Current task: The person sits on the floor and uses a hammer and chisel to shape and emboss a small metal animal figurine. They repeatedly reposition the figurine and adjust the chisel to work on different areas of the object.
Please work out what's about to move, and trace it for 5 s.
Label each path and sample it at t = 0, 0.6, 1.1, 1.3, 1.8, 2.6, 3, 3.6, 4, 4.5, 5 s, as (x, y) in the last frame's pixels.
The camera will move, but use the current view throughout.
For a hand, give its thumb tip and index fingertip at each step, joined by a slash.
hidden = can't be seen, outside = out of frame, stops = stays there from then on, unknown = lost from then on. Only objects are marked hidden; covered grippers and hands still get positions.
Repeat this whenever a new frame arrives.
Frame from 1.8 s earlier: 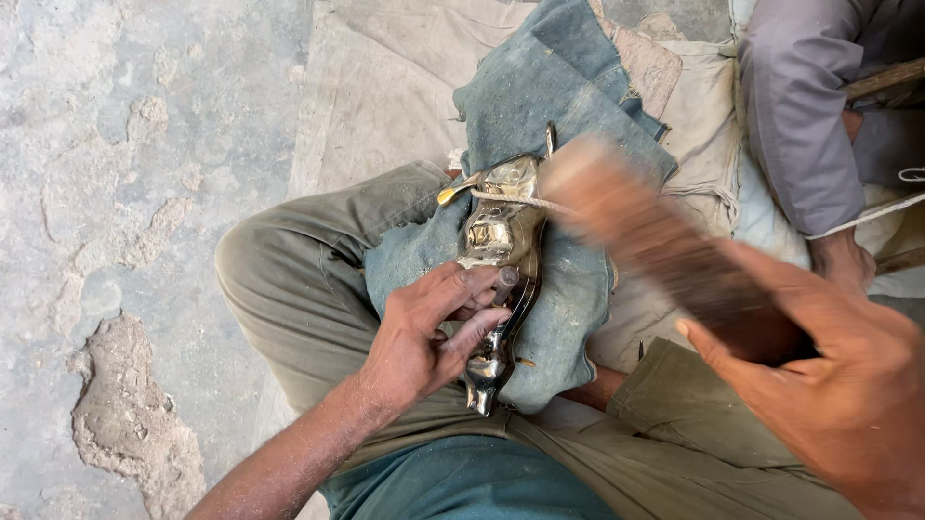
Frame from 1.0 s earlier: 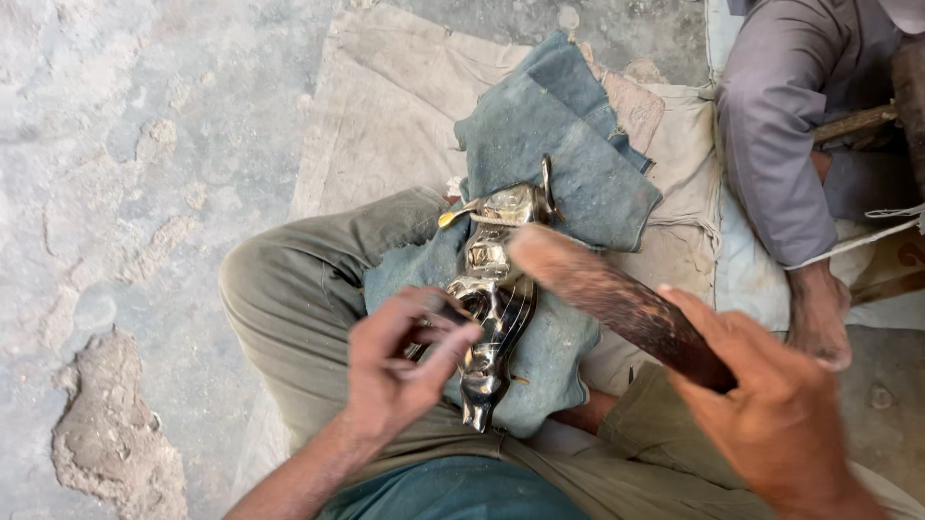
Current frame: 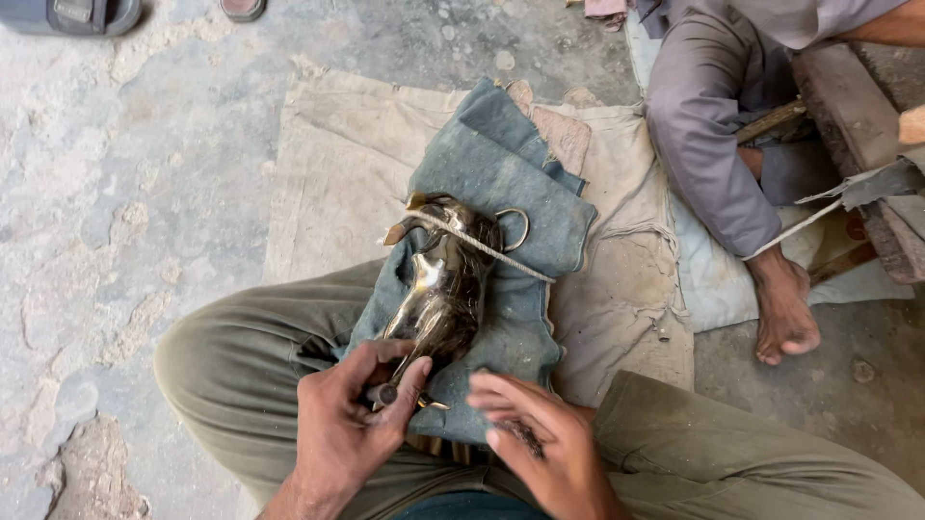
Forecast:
shiny brass animal figurine: (445, 293) (449, 305) (416, 296) (423, 285) (460, 325) (456, 358) (497, 411) (469, 339) (465, 304) (460, 280) (464, 294)
wooden mallet stick: (520, 430) (536, 430) (528, 436) (528, 436) (528, 436) (756, 453) outside (808, 405) (749, 338) (734, 187) (744, 207)
small metal chisel: (383, 393) (358, 368) (341, 334) hidden hidden hidden hidden hidden (432, 262) (445, 207) (475, 204)
white knotted rope: (481, 246) (481, 246) (481, 246) (454, 236) (468, 199) (452, 209) stops
left hand: (424, 366)/(409, 350) (393, 345)/(393, 349) (358, 327)/(361, 302) (440, 329)/(385, 288) (399, 394)/(423, 301) (393, 459)/(388, 341) (481, 476)/(472, 386) (446, 404)/(424, 322) (415, 285)/(429, 259) (457, 233)/(461, 206) (472, 242)/(470, 203)
right hand: (489, 446)/(485, 382) (533, 447)/(545, 376) (498, 304)/(510, 263) (501, 266)/(514, 240) (499, 189)/(508, 164) (701, 518)/(699, 488) outside/(620, 500) (690, 473)/(675, 410) (680, 381)/(697, 334) (696, 296)/(689, 226) (686, 262)/(688, 193)

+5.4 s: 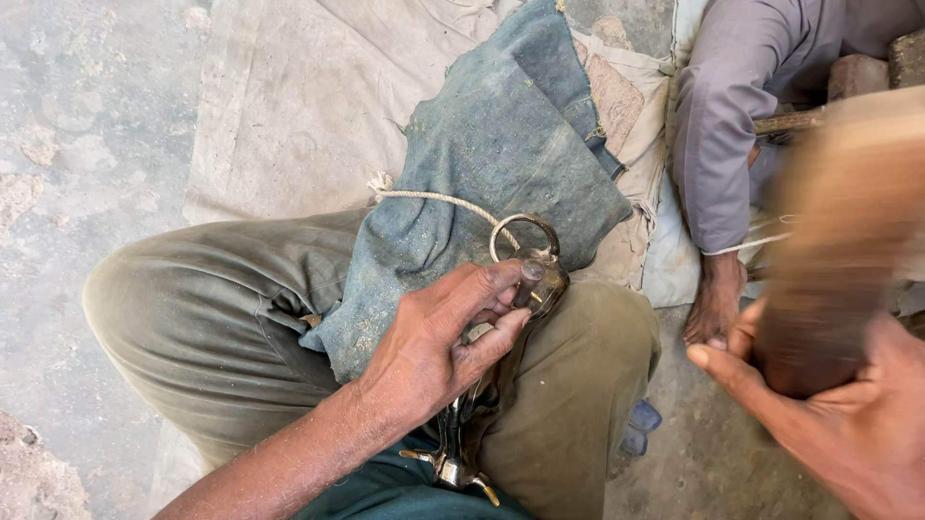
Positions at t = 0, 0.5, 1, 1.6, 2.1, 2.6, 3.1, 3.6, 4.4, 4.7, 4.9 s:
shiny brass animal figurine: (494, 378) (490, 381) (476, 398) (479, 398) (474, 408) (461, 429) (479, 354) (478, 353) (488, 374) (494, 377) (504, 354)
wooden mallet stick: (841, 253) (774, 269) (679, 340) (770, 332) (743, 385) (737, 414) (802, 345) (743, 209) (658, 262) (636, 268) (769, 188)
small metal chisel: (528, 282) (542, 283) (573, 300) (585, 298) (595, 316) (597, 336) (530, 249) (542, 246) (527, 267) (517, 287) (512, 270)
left hand: (520, 325)/(521, 270) (523, 321)/(534, 271) (517, 332)/(568, 284) (506, 340)/(574, 283) (507, 338)/(582, 299) (533, 340)/(579, 323) (515, 293)/(530, 241) (521, 293)/(533, 237) (521, 303)/(522, 261) (522, 312)/(515, 274) (517, 299)/(508, 263)
right hand: (708, 362)/(737, 320) (707, 355)/(727, 313) (695, 387)/(714, 345) (675, 388)/(697, 353) (664, 416)/(684, 395) (634, 430)/(659, 418) (701, 398)/(736, 347) (717, 301)/(725, 250) (706, 307)/(699, 220) (691, 303)/(695, 219) (698, 300)/(707, 217)

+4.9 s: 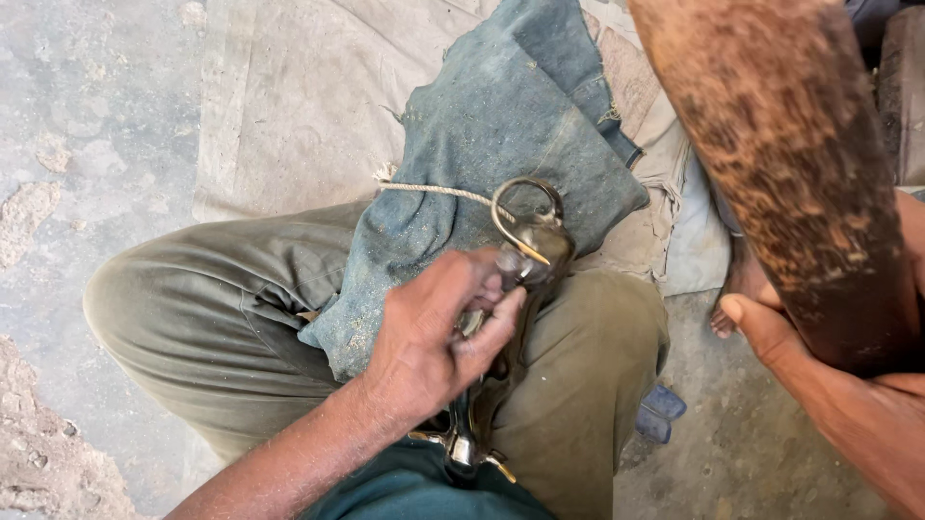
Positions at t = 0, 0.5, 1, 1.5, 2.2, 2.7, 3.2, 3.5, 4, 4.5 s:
shiny brass animal figurine: (500, 361) (494, 310) (492, 273) (487, 271) (486, 291) (479, 292) (474, 284) (477, 281) stops
wooden mallet stick: (792, 181) (686, 170) (623, 99) (610, 125) (700, 219) (746, 250) (806, 271) (740, 186) (767, 117) (688, 142)
small metal chisel: (507, 272) (455, 180) (463, 176) (492, 170) (559, 175) (569, 202) (538, 164) (521, 146) (527, 140) (510, 154)
left hand: (514, 302)/(502, 266) (485, 214)/(468, 189) (485, 208)/(462, 193) (496, 205)/(489, 165) (506, 210)/(544, 169) (517, 215)/(567, 186) (506, 195)/(545, 148) (503, 193)/(516, 146) (511, 189)/(527, 131) (500, 201)/(509, 158)
right hand: (714, 302)/(724, 209) (709, 256)/(738, 166) (690, 159)/(681, 56) (681, 161)/(654, 78) (707, 284)/(725, 228) (705, 327)/(737, 278) (709, 331)/(735, 311) (730, 272)/(759, 197) (772, 206)/(800, 185) (736, 191)/(715, 144)

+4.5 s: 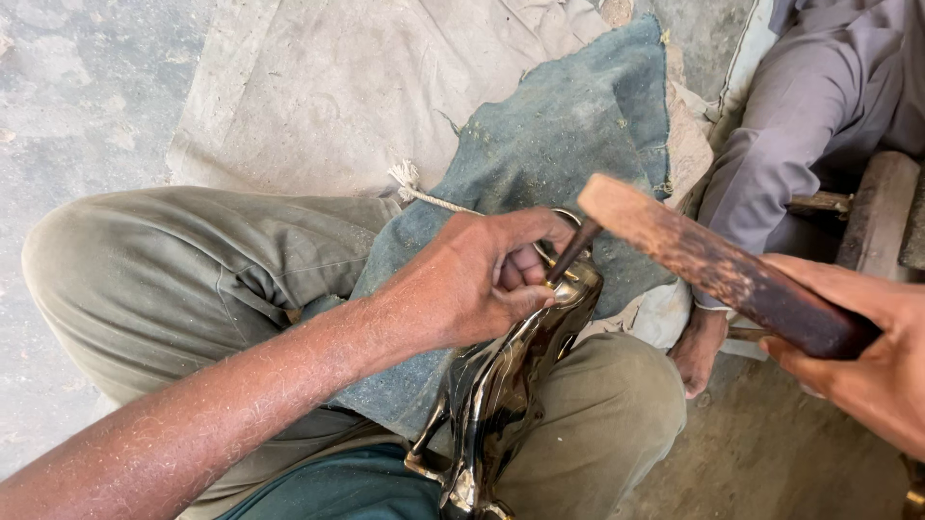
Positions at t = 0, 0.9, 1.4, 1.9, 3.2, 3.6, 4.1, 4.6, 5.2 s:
shiny brass animal figurine: (509, 376) (515, 395) (511, 409) (507, 419) (497, 406) (500, 393) (504, 393) (506, 381) (506, 395)
wooden mallet stick: (726, 269) (671, 133) (742, 168) (757, 251) (719, 428) (791, 348) (832, 216) (712, 140) (635, 195)
small metal chisel: (572, 251) (520, 261) (526, 273) (578, 286) (612, 348) (566, 256) (574, 262) (531, 252) (501, 268)
left hand: (549, 298)/(569, 254) (528, 310)/(507, 276) (531, 319)/(517, 289) (549, 331)/(573, 275) (553, 344)/(618, 343) (541, 301)/(558, 260) (545, 308)/(577, 254) (525, 306)/(528, 265) (514, 316)/(493, 281)
right hand: (760, 331)/(753, 282) (700, 217)/(693, 174) (756, 291)/(772, 229) (737, 366)/(757, 295) (687, 485)/(728, 441) (737, 414)/(779, 344) (748, 331)/(768, 284) (719, 271)/(707, 199) (711, 201)/(696, 147)

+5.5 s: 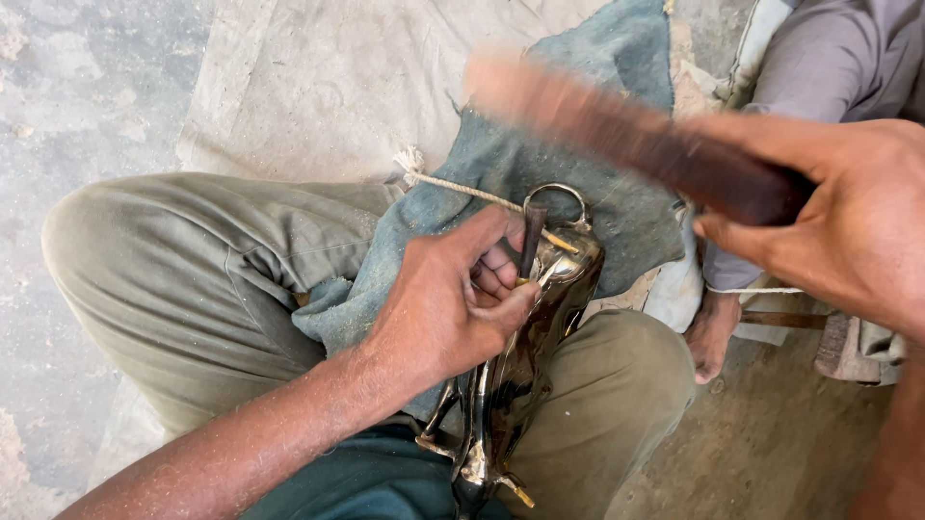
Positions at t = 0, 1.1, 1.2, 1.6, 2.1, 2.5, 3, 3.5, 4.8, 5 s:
shiny brass animal figurine: (517, 361) (506, 374) (502, 372) (501, 368) (499, 366) (507, 353) stops
wooden mallet stick: (636, 140) (709, 335) (760, 344) (809, 456) (826, 469) (834, 372) (758, 207) (700, 227) (657, 90) (633, 101)
small metal chisel: (530, 241) (599, 279) (603, 285) (606, 326) (595, 349) (558, 225) (550, 220) (556, 231) (499, 231) (497, 232)
left hand: (530, 292)/(523, 251) (554, 313)/(589, 266) (557, 316)/(596, 275) (546, 334)/(600, 314) (536, 344)/(599, 343) (535, 274)/(547, 227) (532, 271)/(554, 212) (532, 280)/(554, 225) (503, 280)/(505, 229) (505, 281)/(498, 240)
right hand: (715, 221)/(687, 151) (721, 390)/(743, 345) (700, 412)/(741, 366) (704, 448)/(731, 443) (703, 440)/(737, 425) (731, 415)/(793, 381) (759, 309)/(783, 234) (742, 303)/(737, 220) (712, 212)/(674, 144) (698, 186)/(677, 105)

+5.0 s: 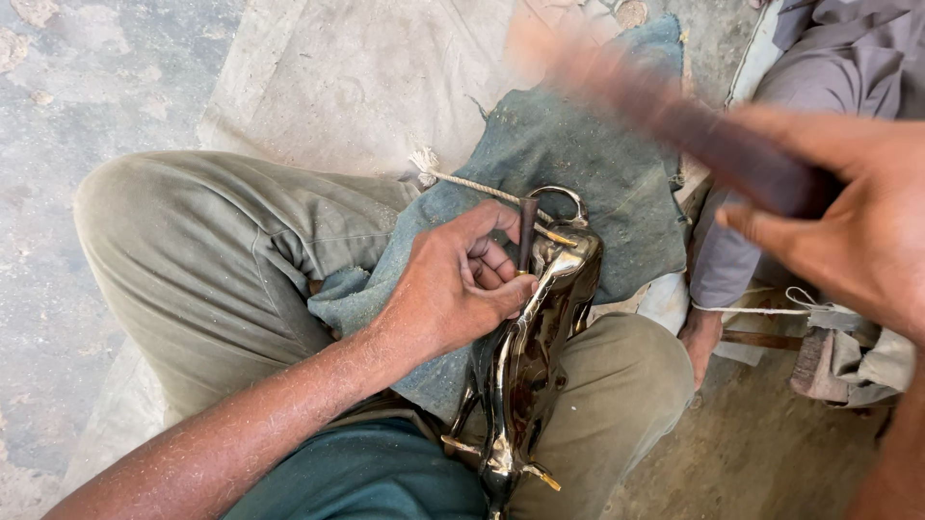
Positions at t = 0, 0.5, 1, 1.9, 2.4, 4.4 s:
shiny brass animal figurine: (532, 354) (529, 358) (533, 365) (579, 423) (624, 395) (638, 399)
wooden mallet stick: (672, 116) (872, 130) (742, 292) outside (728, 468) (718, 386)
small metal chisel: (526, 234) (523, 237) (462, 317) hidden hidden (655, 336)
left hand: (532, 283)/(526, 242) (531, 289)/(522, 257) (467, 332)/(484, 307) (559, 474)/(564, 365) (601, 465)/(633, 384) (655, 353)/(700, 330)
right hand: (728, 203)/(717, 123) (763, 159)/(753, 118) (662, 391)/(672, 317) outside/(632, 498) (619, 479)/(650, 453) (641, 455)/(677, 430)

